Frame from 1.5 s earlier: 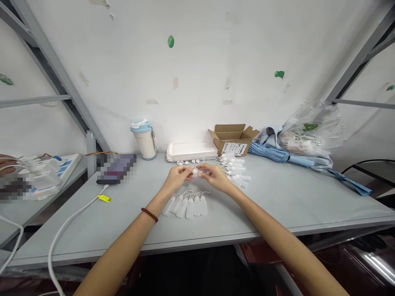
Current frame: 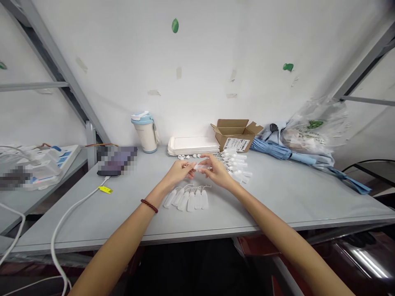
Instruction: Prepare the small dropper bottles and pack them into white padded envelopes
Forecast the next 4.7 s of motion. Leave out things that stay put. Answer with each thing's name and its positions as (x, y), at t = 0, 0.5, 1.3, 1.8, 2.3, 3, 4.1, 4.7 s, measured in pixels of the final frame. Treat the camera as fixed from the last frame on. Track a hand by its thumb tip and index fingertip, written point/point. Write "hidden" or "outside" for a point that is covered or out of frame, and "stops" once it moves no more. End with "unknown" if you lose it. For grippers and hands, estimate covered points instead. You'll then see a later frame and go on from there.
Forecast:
small translucent dropper bottle: (199, 167) (198, 165) (199, 165) (200, 167) (203, 169) (222, 161) (214, 154) (214, 154)
small translucent dropper bottle: (205, 199) (205, 199) (205, 199) (205, 199) (205, 199) (205, 199) (205, 168) (198, 171)
small white bottle cap: hidden hidden hidden hidden hidden (184, 160) (194, 167) (193, 165)
left hand: (199, 163)/(197, 170) (197, 160)/(194, 172) (198, 162)/(196, 170) (200, 165)/(195, 175) (200, 170)/(197, 177) (181, 165)/(187, 162) (196, 165)/(196, 166) (193, 162)/(196, 164)
right hand: (200, 169)/(200, 158) (201, 165)/(197, 163) (200, 165)/(196, 164) (201, 164)/(202, 173) (203, 160)/(211, 170) (223, 159)/(221, 155) (208, 179)/(205, 182) (206, 179)/(203, 180)

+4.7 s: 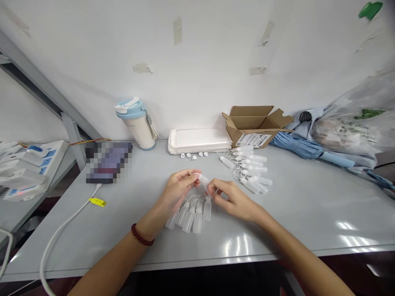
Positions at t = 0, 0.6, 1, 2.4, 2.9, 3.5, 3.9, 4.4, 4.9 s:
small translucent dropper bottle: (206, 183) (210, 183) (211, 184) (207, 180) (209, 183) (208, 182) (208, 184) (209, 184) (224, 171)
small white bottle cap: (199, 176) (203, 180) (205, 181) (200, 179) (202, 182) (201, 181) (201, 184) (203, 183) (219, 166)
left hand: (199, 174)/(202, 173) (206, 183)/(206, 177) (208, 182)/(207, 187) (203, 173)/(205, 187) (205, 183)/(206, 186) (204, 177)/(202, 194) (207, 184)/(203, 195) (207, 184)/(205, 190) (194, 169)/(201, 161)
right hand: (215, 196)/(212, 199) (217, 182)/(216, 183) (218, 182)/(217, 183) (211, 185)/(206, 177) (210, 184)/(206, 184) (212, 186)/(205, 180) (212, 180)/(217, 194) (211, 180)/(216, 193) (229, 171)/(228, 164)

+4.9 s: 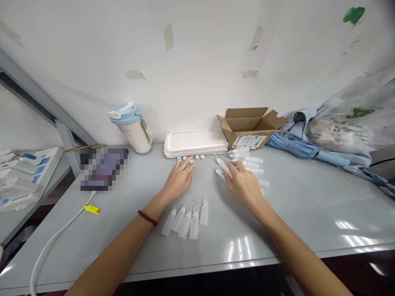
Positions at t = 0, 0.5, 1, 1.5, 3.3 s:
small translucent dropper bottle: (221, 174) (214, 183) stops
small translucent dropper bottle: (204, 215) (205, 217) (205, 202) (202, 188) (203, 189)
small white bottle cap: (216, 169) (208, 179) stops
small white bottle cap: (191, 161) (190, 172) (195, 181) (195, 184) hidden
left hand: (191, 173)/(198, 165) (188, 175)/(195, 173) (196, 182)/(201, 180) (198, 185)/(206, 183) (198, 183)/(201, 181)
right hand: (225, 174)/(225, 167) (205, 216)/(202, 220) (206, 203)/(200, 205) (207, 196)/(199, 196) unknown

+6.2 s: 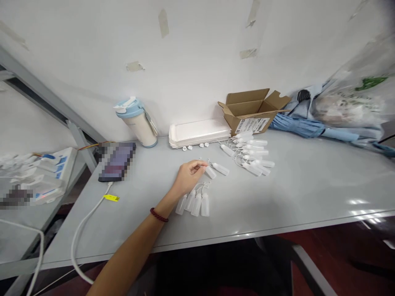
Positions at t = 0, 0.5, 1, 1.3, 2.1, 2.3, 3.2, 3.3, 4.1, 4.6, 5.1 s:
small translucent dropper bottle: (210, 172) (210, 172) (210, 172) (210, 172) (210, 172) (210, 172) (207, 164) (208, 164) (209, 164) stops
left hand: (206, 167)/(209, 165) (206, 168)/(209, 166) (205, 167)/(209, 166) (207, 166)/(211, 160) (208, 168)/(213, 157) (209, 168)/(213, 157) (205, 162)/(207, 154) (205, 162)/(208, 156) (204, 160)/(205, 158) (203, 160)/(204, 160) (206, 164)/(210, 163)

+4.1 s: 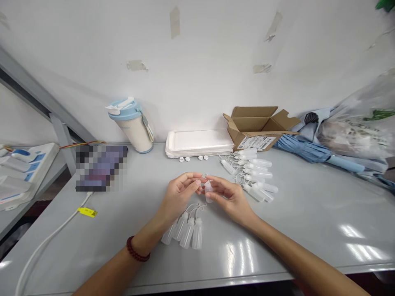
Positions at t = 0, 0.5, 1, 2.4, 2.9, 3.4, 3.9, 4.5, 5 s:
small translucent dropper bottle: (208, 187) (209, 189) (210, 192) (211, 195) (210, 194) (210, 191) stops
small white bottle cap: (199, 182) (199, 183) (203, 188) (203, 187) (205, 188) (205, 185) stops
left hand: (202, 180)/(204, 177) (201, 181)/(201, 180) (204, 185)/(208, 184) (206, 188)/(204, 180) (205, 186)/(203, 185) (207, 186)/(206, 189) (204, 185)/(203, 183) stops
right hand: (207, 195)/(204, 178) (207, 197)/(209, 185) (208, 196)/(205, 189) (209, 192)/(216, 192) stops

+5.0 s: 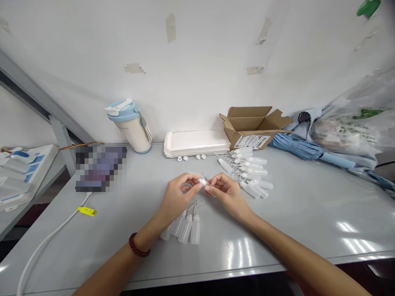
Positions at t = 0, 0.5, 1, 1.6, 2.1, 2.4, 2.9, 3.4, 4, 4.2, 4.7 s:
small translucent dropper bottle: (206, 185) (206, 185) (206, 187) (206, 184) (206, 182) (205, 185) (205, 185) (205, 184) (207, 185) (207, 187) (224, 165)
small white bottle cap: (202, 182) (202, 182) (201, 184) (197, 181) (199, 181) (198, 183) (198, 185) (198, 184) (201, 185) (201, 187) (217, 160)
left hand: (201, 184)/(203, 181) (203, 184)/(203, 183) (202, 186)/(203, 182) (200, 181)/(200, 180) (200, 179)/(200, 188) (200, 178)/(196, 193) (203, 186)/(203, 190) (201, 180)/(199, 193) (204, 184)/(199, 196) (205, 190)/(201, 195) (181, 171)/(184, 168)
right hand: (206, 187)/(213, 189) (205, 189)/(212, 189) (206, 188)/(212, 187) (206, 186)/(207, 183) (208, 184)/(207, 183) (207, 186)/(205, 184) (211, 180)/(210, 187) (211, 178)/(208, 186) (209, 184)/(207, 189) (210, 182)/(217, 192) (224, 167)/(222, 161)

